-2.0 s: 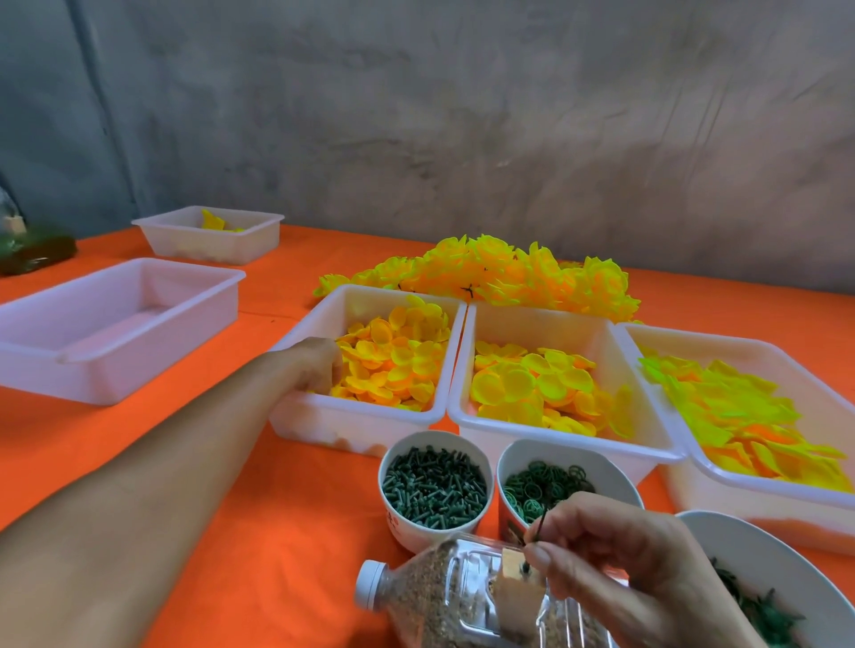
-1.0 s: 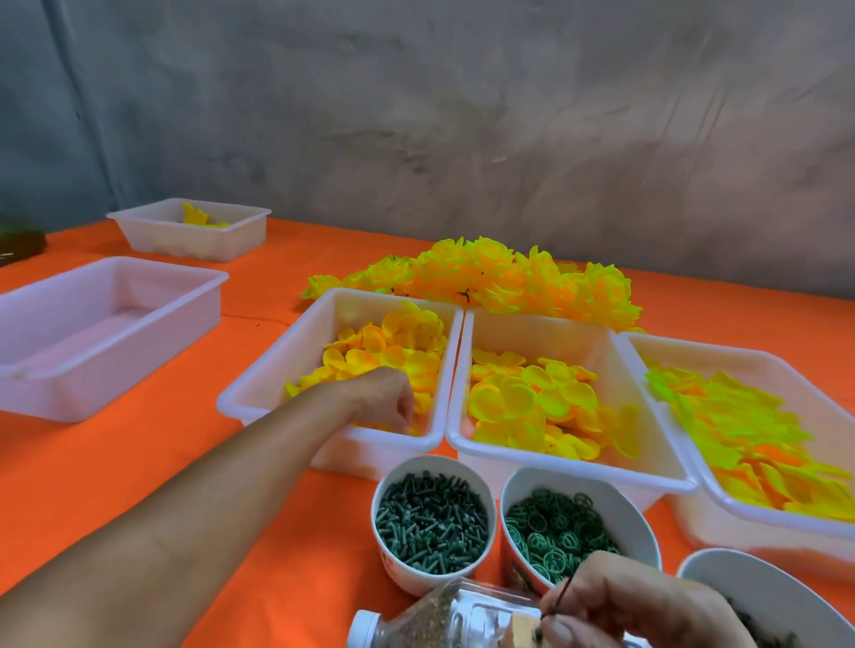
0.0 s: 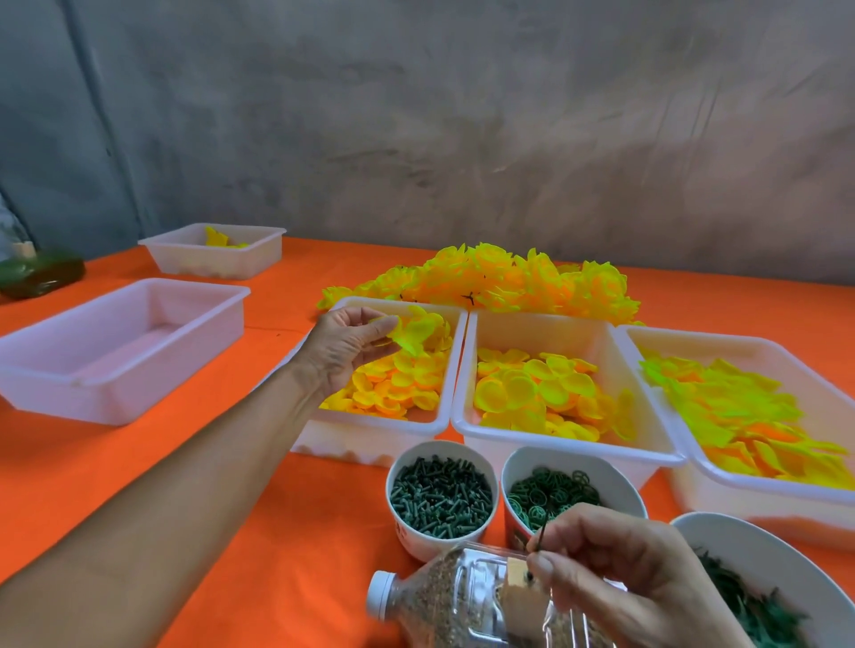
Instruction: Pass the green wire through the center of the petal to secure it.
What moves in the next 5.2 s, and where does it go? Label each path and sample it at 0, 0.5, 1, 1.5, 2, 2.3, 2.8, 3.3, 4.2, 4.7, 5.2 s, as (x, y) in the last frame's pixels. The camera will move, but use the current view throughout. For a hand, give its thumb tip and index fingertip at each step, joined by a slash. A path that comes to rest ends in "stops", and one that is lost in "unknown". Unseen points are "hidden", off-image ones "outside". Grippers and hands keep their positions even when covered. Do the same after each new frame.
small yellow four-lobed petal: (414, 330) (497, 339) (587, 410) (582, 480) (567, 422) (564, 483) (551, 500) (553, 501) (537, 541) (534, 559) (530, 562)
left hand: (393, 324)/(388, 321) (470, 311)/(455, 296) (573, 374)/(539, 338) (587, 505)/(588, 484) (568, 442)/(567, 417) (560, 498)/(556, 494) (549, 511)/(552, 523) (548, 504)/(561, 521) (531, 542)/(533, 512) (523, 555)/(517, 535) (521, 558)/(522, 529)
right hand: (526, 577)/(526, 572) (629, 493)/(619, 443) (573, 396)/(590, 424) (596, 489)/(561, 463) (558, 423)/(552, 405) (552, 482)/(560, 484) (536, 491)/(547, 495) (539, 492)/(543, 498) (535, 553)/(523, 530) (533, 555)/(536, 552) (532, 563)/(540, 566)

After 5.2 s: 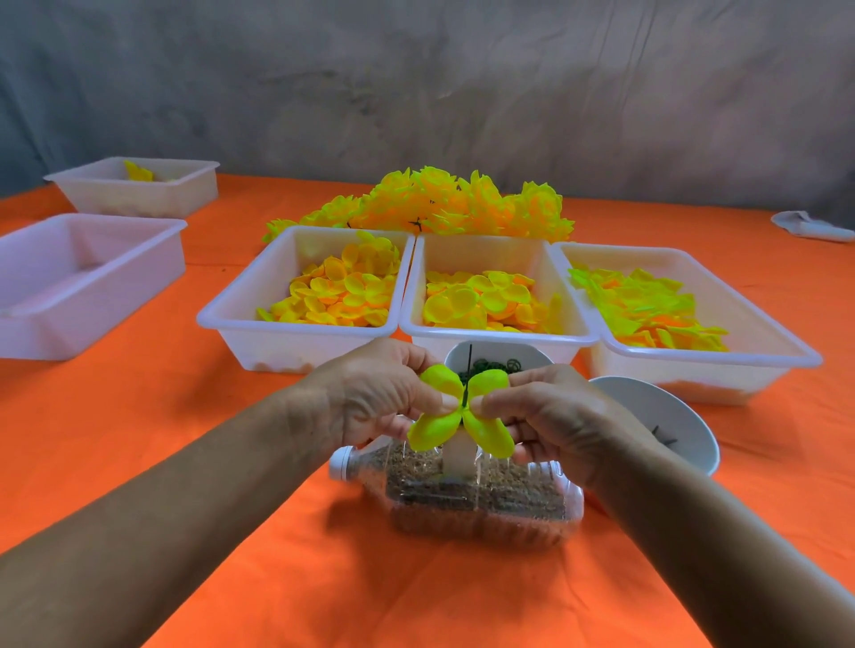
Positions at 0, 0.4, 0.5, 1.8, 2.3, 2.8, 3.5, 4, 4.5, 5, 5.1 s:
small green plastic ring: hidden hidden hidden hidden hidden hidden (508, 340) hidden hidden hidden (490, 366)
left hand: (456, 411)/(455, 388) (449, 395)/(439, 352) (465, 407)/(459, 363) (475, 409)/(465, 396) (478, 406)/(466, 399) (477, 409)/(466, 401) (475, 406)/(461, 401) (474, 407)/(461, 399) (474, 409)/(465, 401) stops
right hand: (464, 413)/(470, 411) (467, 408)/(475, 404) (466, 409)/(474, 405) (476, 387)/(473, 379) (487, 380)/(473, 372) (492, 372)/(488, 361) (517, 340)/(502, 337) (500, 386)/(487, 382) (481, 396)/(468, 399) (498, 370)/(495, 374) (499, 365)/(494, 360)

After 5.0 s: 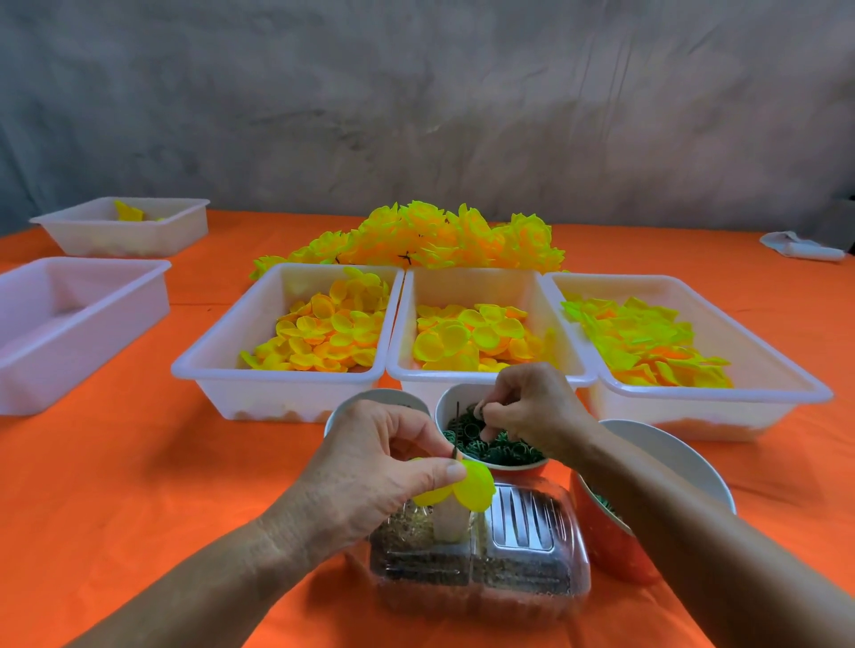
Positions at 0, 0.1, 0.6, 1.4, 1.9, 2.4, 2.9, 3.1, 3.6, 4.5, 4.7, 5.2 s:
small green plastic ring: hidden (482, 413) (481, 391) (465, 407) (455, 415) (459, 420) (450, 414) (449, 413) (454, 412) (453, 433) (453, 438) (457, 453)
left hand: (465, 468)/(455, 463) (465, 469)/(457, 467) (467, 470)/(455, 468) (468, 469)/(456, 468) (468, 470)/(457, 467) (467, 465)/(457, 461) (465, 464)/(459, 455) (465, 464)/(458, 453) (465, 463)/(457, 457) (471, 467)/(462, 468) (474, 469)/(463, 468) (452, 481)/(457, 450)
right hand: (491, 415)/(488, 421) (492, 411)/(486, 407) (490, 391)/(478, 383) (462, 438)/(469, 393) (449, 445)/(454, 396) (454, 450)/(457, 396) (433, 435)/(453, 377) (441, 439)/(451, 378) (448, 435)/(460, 385) (444, 450)/(453, 402) (441, 457)/(452, 406) (444, 472)/(448, 435)

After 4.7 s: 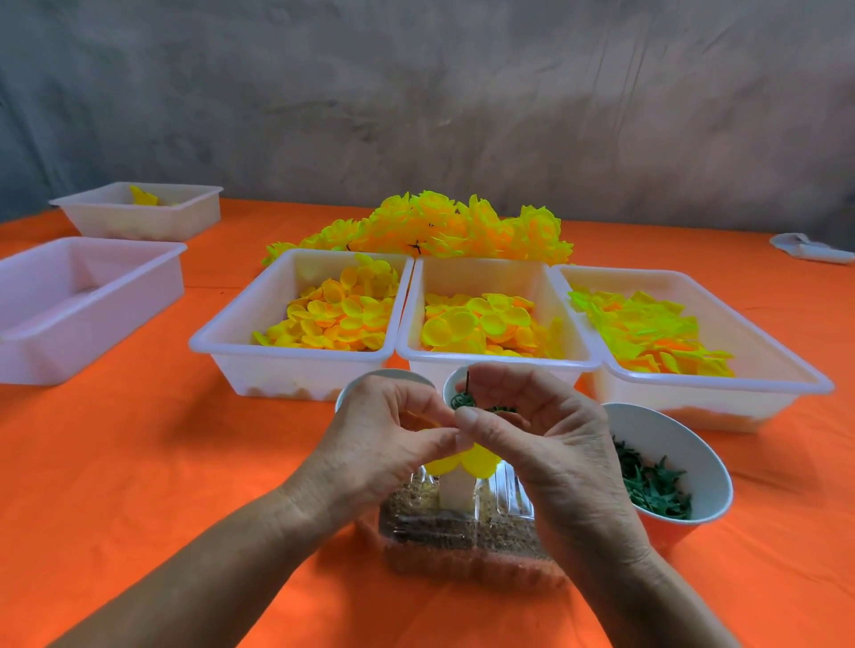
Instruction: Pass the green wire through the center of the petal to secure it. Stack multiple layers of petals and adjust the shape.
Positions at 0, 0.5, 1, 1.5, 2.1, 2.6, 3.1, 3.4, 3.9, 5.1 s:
small yellow four-lobed petal: (468, 460) (460, 459) (455, 465) (452, 465) (446, 470) (453, 461) (444, 449) (439, 453) (452, 461) (456, 471)
small green plastic ring: (464, 402) (466, 419) (463, 427) (461, 429) (462, 425) hidden hidden hidden hidden hidden
large yellow fabric petal: hidden hidden hidden hidden hidden hidden hidden (468, 309) (487, 291) (475, 366)
left hand: (481, 437)/(471, 435) (459, 449)/(465, 420) (463, 421)/(458, 419) (465, 434)/(455, 434) (483, 436)/(463, 425) (471, 437)/(460, 437) (473, 435)/(472, 436) (470, 433)/(460, 434) (474, 434)/(461, 438) (472, 434)/(469, 436)
right hand: (452, 419)/(463, 373) (453, 437)/(458, 401) (462, 436)/(454, 419) (462, 443)/(455, 434) (466, 445)/(462, 441) (494, 344)/(490, 345) (469, 330)/(480, 327) (487, 306)/(494, 310) (492, 301)/(499, 299) (467, 368)/(467, 348)

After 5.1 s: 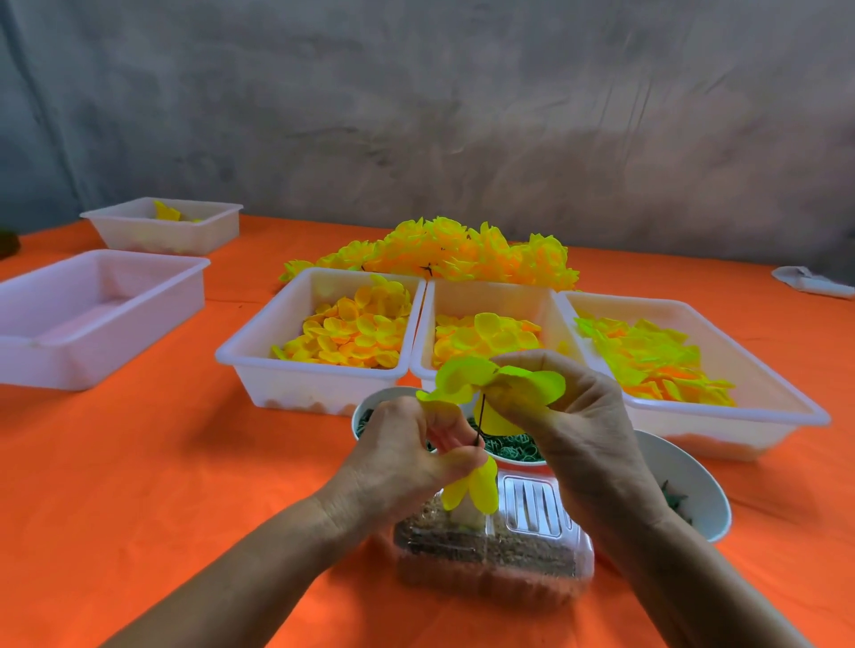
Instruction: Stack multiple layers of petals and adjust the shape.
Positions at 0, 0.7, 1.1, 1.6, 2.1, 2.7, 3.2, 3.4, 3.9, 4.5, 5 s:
large yellow fabric petal: (490, 387) (482, 413) (483, 411) (480, 415) (480, 412) (478, 424) (478, 451) (478, 458) (475, 471) (473, 482) (479, 480)
left hand: (484, 451)/(482, 453) (481, 449)/(477, 458) (486, 450)/(482, 457) (488, 451)/(491, 438) (485, 450)/(484, 447) (447, 415)/(447, 368) (459, 399)/(455, 404) (454, 406)/(447, 417) (460, 414)/(453, 425) (452, 448)/(454, 450) (486, 447)/(477, 445)
right hand: (483, 390)/(484, 371) (482, 408)/(474, 388) (487, 406)/(479, 386) (506, 412)/(490, 398) (483, 405)/(483, 394) (482, 409)/(479, 397) (497, 418)/(486, 416) (491, 425)/(486, 426) (496, 427)/(488, 434) (500, 457)/(482, 446) (509, 366)/(505, 369)

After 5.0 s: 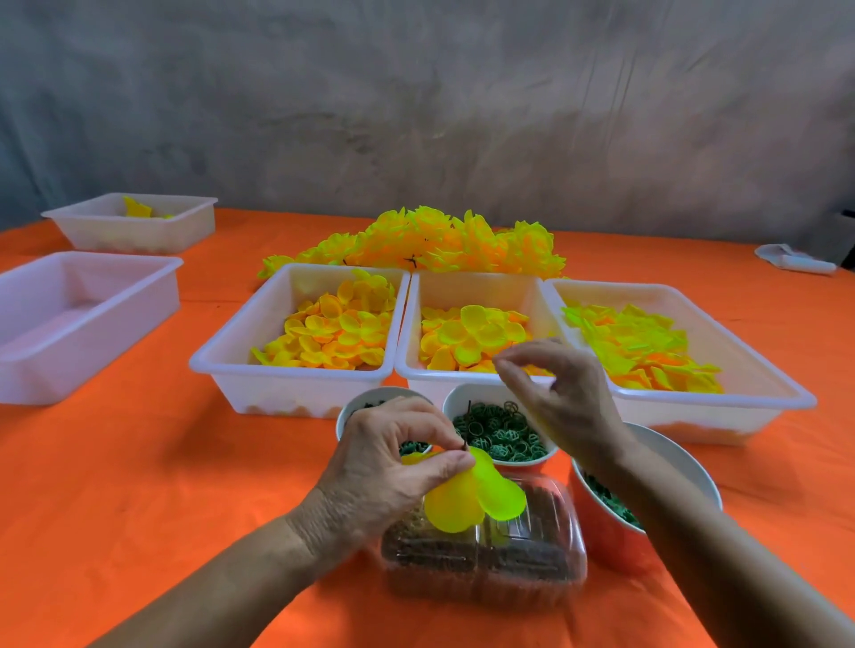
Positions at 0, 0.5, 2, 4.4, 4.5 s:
large yellow fabric petal: hidden (481, 333) (472, 369) (463, 416) (462, 428)
left hand: (474, 455)/(464, 452) (473, 453)/(461, 454) (467, 356)/(462, 338) (430, 405)/(438, 393) (449, 409)/(443, 397)
right hand: (496, 365)/(492, 368) (489, 350)/(488, 347) (474, 376)/(489, 364) unknown

